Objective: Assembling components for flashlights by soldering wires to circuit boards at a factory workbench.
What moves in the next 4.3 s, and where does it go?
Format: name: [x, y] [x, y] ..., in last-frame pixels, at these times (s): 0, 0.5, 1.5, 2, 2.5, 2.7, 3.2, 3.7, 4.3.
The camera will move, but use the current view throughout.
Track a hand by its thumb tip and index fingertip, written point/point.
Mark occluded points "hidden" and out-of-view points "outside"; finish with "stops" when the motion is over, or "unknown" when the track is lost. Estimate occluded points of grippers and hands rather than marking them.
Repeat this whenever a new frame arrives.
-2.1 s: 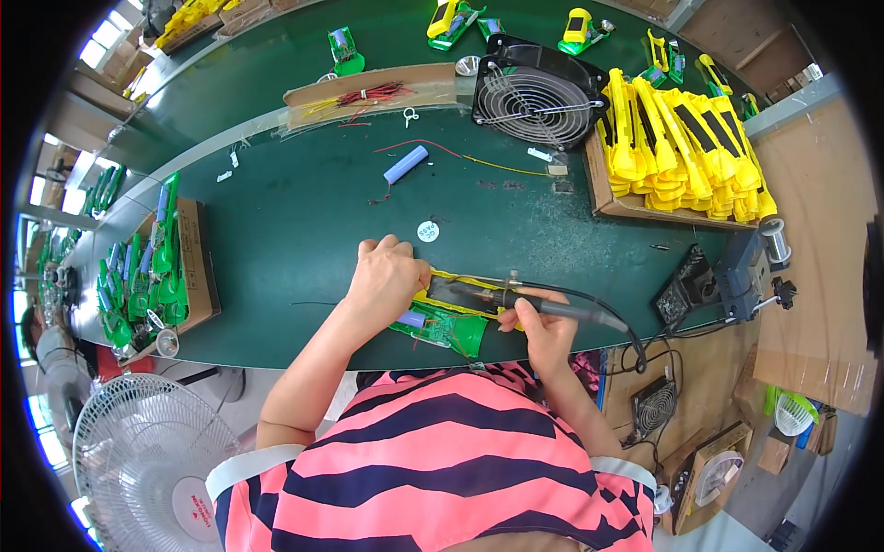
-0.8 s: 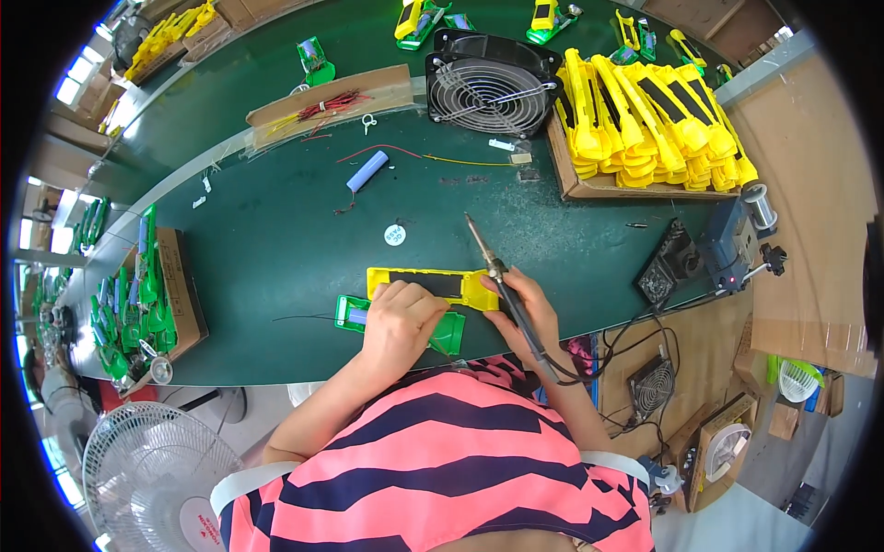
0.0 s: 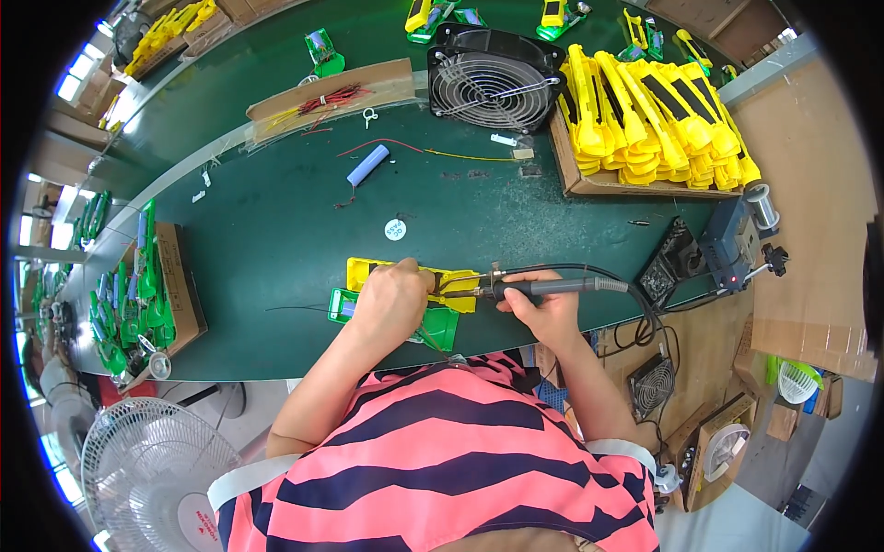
grey soldering iron: [532, 287] [531, 292] [479, 296] [521, 316] [531, 339] [531, 339] [528, 338] [543, 336] [545, 338]
yellow flashlight shell with solar panel: [414, 283] [414, 282] [425, 267] [430, 250] stops
green flashlight shell with battery and circuit board: [401, 317] [401, 317] [422, 309] [425, 295] stops
left hand: [419, 289]/[422, 288] [418, 288]/[421, 288] [400, 289]/[411, 276] [431, 302]/[431, 289] [431, 310]/[429, 303] [429, 305]/[430, 302] [427, 301]/[428, 302] stops
right hand: [504, 293]/[507, 279] [504, 297]/[505, 283] [461, 336]/[475, 277] [501, 320]/[509, 302] [512, 338]/[521, 327] [513, 339]/[522, 325] [510, 336]/[520, 322] [529, 335]/[533, 318] [527, 340]/[537, 321]

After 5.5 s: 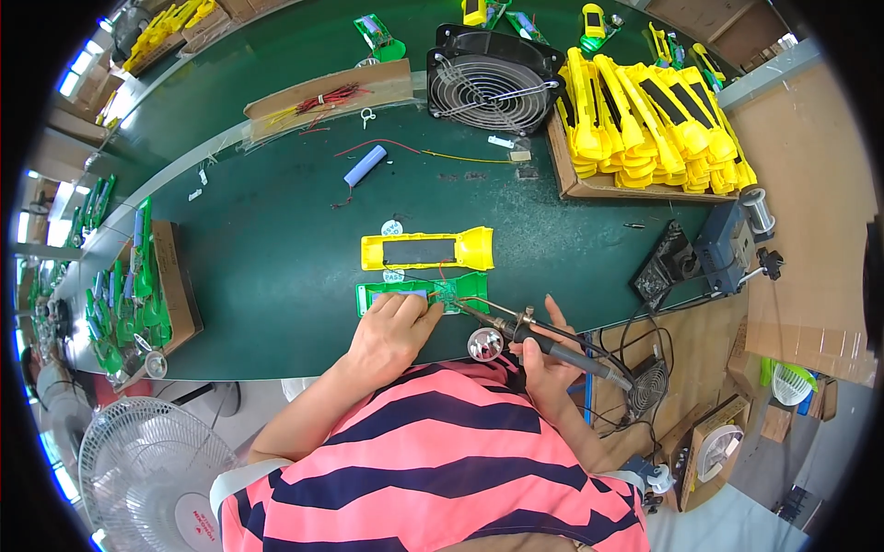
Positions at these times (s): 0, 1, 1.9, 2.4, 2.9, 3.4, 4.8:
grey soldering iron: [539, 341] [548, 334] [691, 242] [698, 192] [723, 191] [569, 304] [507, 317]
yellow flashlight shell with solar panel: [427, 250] [427, 250] [434, 263] [348, 28] [370, 30] stops
green flashlight shell with battery and circuit board: [423, 294] [423, 294] [453, 281] [369, 29] [387, 34] stops
yellow flashlight shell with solar panel: hidden hidden hidden hidden hidden [514, 246] [442, 281]
green flashlight shell with battery and circuit board: hidden hidden [148, 232] [148, 232] [153, 246] [150, 222] [399, 305]
left hand: [424, 328]/[436, 308] [422, 330]/[436, 307] [399, 302]/[381, 282] [362, 54]/[331, 43] [166, 209]/[152, 200] [176, 192]/[148, 157] [387, 268]/[391, 269]
right hand: [522, 341]/[528, 323] [534, 333]/[540, 315] [672, 227]/[685, 210] [687, 180]/[703, 154] [699, 179]/[705, 150] [556, 296]/[559, 277] [482, 319]/[487, 295]

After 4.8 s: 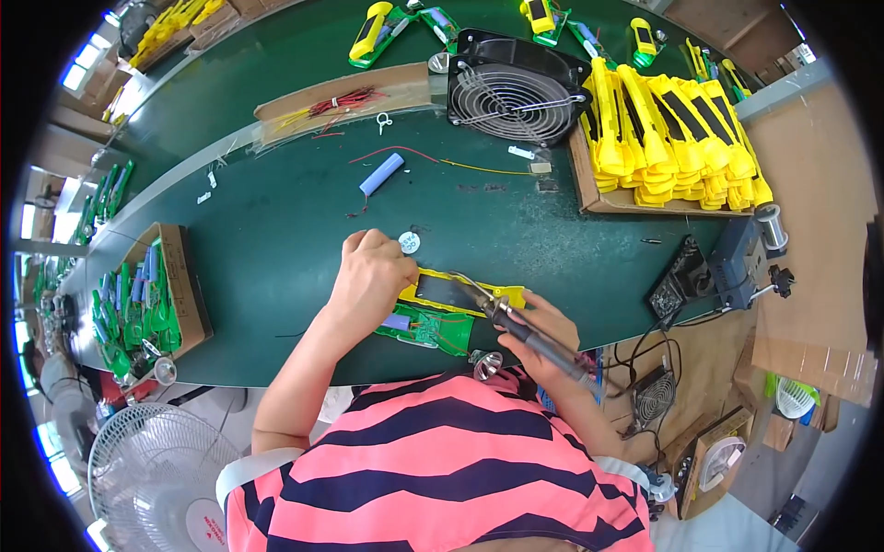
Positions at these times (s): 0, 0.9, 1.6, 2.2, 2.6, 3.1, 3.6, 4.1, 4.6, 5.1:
grey soldering iron: [522, 331] [520, 299] [535, 317] [539, 315] [518, 301] [555, 303] [548, 300] [495, 316] [481, 312] [524, 313]
yellow flashlight shell with solar panel: [459, 294] [453, 293] [462, 296] [459, 295] [439, 286] [437, 287] [437, 286] [442, 284] [442, 281] [446, 261]
green flashlight shell with battery and circuit board: [418, 327] [418, 327] [418, 327] [418, 327] [418, 327] [418, 327] [418, 327] [418, 327] [442, 323] [437, 302]
left hand: [403, 279]/[407, 280] [403, 278]/[407, 280] [402, 280]/[404, 279] [441, 328]/[447, 309] [446, 305]/[455, 298] [439, 297]/[446, 294] [441, 297]/[445, 295] [445, 294]/[448, 292] [434, 323]/[425, 299] [443, 322]/[444, 313]
right hand: [497, 333]/[503, 310] [499, 300]/[500, 289] [506, 333]/[528, 297] [510, 329]/[517, 297] [496, 319]/[505, 281] [543, 305]/[545, 289] [531, 304]/[534, 291] [465, 356]/[494, 297] [464, 346]/[486, 289] [494, 333]/[501, 301]

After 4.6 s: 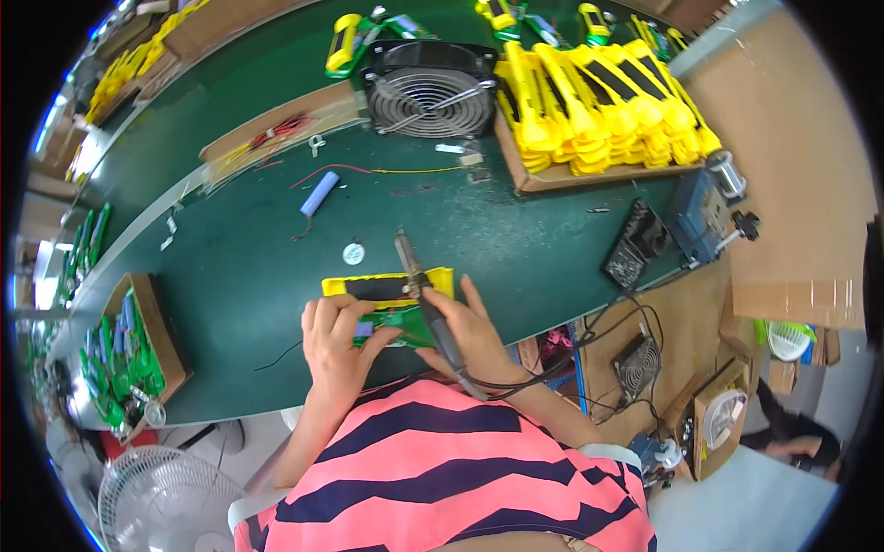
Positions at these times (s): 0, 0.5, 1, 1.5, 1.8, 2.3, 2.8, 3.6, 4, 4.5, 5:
grey soldering iron: [431, 312] [474, 305] [494, 339] [493, 339] [501, 336] [506, 342] [499, 342] [502, 340] [497, 339] [514, 333] [537, 322]
yellow flashlight shell with solar panel: [388, 288] [390, 269] [390, 269] [390, 269] [390, 269] [390, 269] [390, 269] [390, 269] [390, 269] [390, 269] [382, 268]
green flashlight shell with battery and circuit board: [387, 328] [384, 310] stops
left hand: [388, 330]/[372, 308] [397, 328]/[395, 319] [388, 324]/[384, 322] [388, 324]/[384, 322] [387, 321]/[382, 321] [388, 319]/[380, 307] [327, 338]/[326, 312] [389, 342]/[394, 323] [389, 343]/[394, 324] [391, 341]/[396, 323] [320, 279]/[324, 256]
right hand: [423, 348]/[429, 288] [448, 330]/[447, 297] [478, 344]/[487, 327] [474, 341]/[481, 321] [484, 342]/[489, 324] [486, 344]/[492, 325] [482, 344]/[485, 327] [484, 343]/[488, 324] [478, 341]/[484, 325] [499, 333]/[505, 316] [519, 326]/[527, 306]

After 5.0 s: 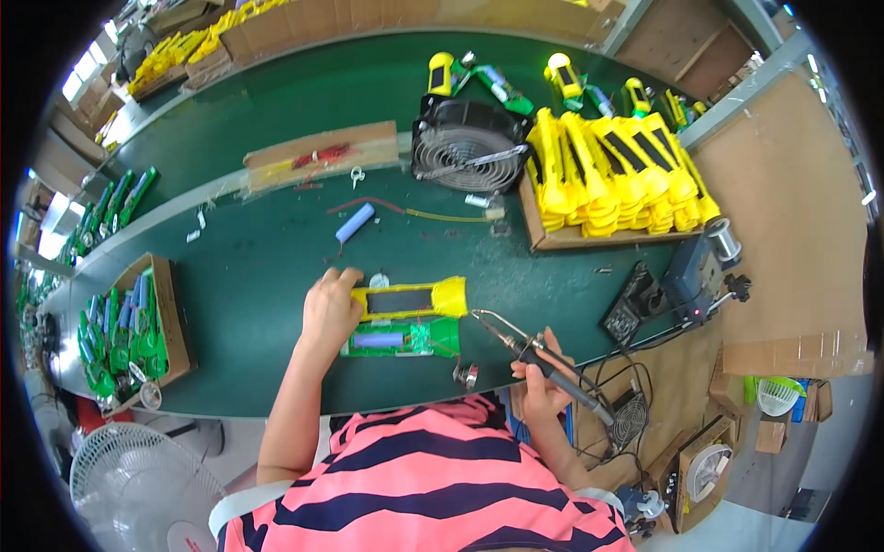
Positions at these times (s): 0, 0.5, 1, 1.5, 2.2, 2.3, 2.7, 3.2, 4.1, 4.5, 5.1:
grey soldering iron: [543, 364] [640, 269] [678, 204] [684, 217] [487, 335] [503, 343] [511, 341] [500, 337] [504, 357] [498, 337] [512, 334]
yellow flashlight shell with solar panel: [407, 299] [415, 300] [360, 75] [361, 92] stops
green flashlight shell with battery and circuit board: [401, 338] [432, 321] [373, 86] [375, 101] stops
yellow flashlight shell with solar panel: hidden hidden hidden hidden [441, 306] [450, 307] [443, 306] [442, 309] [430, 337] stops
green flashlight shell with battery and circuit board: hidden hidden hidden hidden [115, 291] [152, 296] [397, 358] [413, 366] stops
left hand: [348, 300]/[355, 278] [376, 339]/[362, 323] [379, 110]/[357, 92] [151, 269]/[140, 269] [123, 287]/[107, 249] [148, 293]/[128, 257] [369, 355]/[345, 333] [450, 365]/[455, 340] [383, 341]/[392, 337] [388, 325]/[396, 301] [390, 323]/[386, 327]
right hand: [526, 366]/[535, 350] [628, 258]/[624, 253] [655, 200]/[673, 169] [658, 210]/[669, 185] [483, 340]/[486, 319] [495, 339]/[497, 321] [494, 335]/[500, 315] [486, 339]/[495, 315] [476, 360]/[482, 342] [482, 343]/[483, 325] [492, 336]/[493, 323]

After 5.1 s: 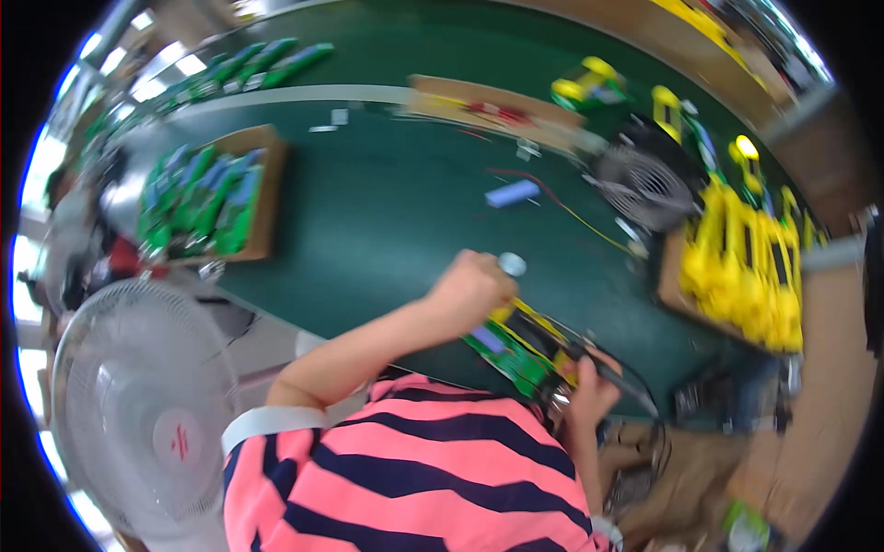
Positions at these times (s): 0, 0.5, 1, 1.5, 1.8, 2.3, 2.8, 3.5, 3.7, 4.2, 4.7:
grey soldering iron: [601, 367] [583, 360] [579, 358] [588, 384] [581, 366] [581, 362] [600, 381] [593, 378] [593, 379] [583, 356] [623, 383]
yellow flashlight shell with solar panel: [533, 333] [532, 333] [528, 330] [533, 334] [529, 333] [527, 331] [534, 334] [537, 336] [542, 341] [527, 317] [516, 319]
left hand: [500, 303]/[496, 305] [498, 307]/[494, 310] [495, 306]/[490, 308] [493, 305]/[491, 308] [493, 305]/[491, 308] [493, 304]/[490, 307] [493, 303]/[491, 306] [498, 303]/[494, 304] [527, 339]/[533, 334] [525, 349]/[536, 342] [518, 334]/[523, 331]
right hand: [584, 360]/[589, 347] [569, 354]/[573, 345] [564, 352]/[568, 342] [573, 380]/[577, 371] [563, 362]/[569, 351] [561, 354]/[566, 345] [584, 374]/[591, 360] [560, 385]/[588, 358] [562, 385]/[595, 361] [557, 362]/[587, 333] [604, 380]/[616, 368]

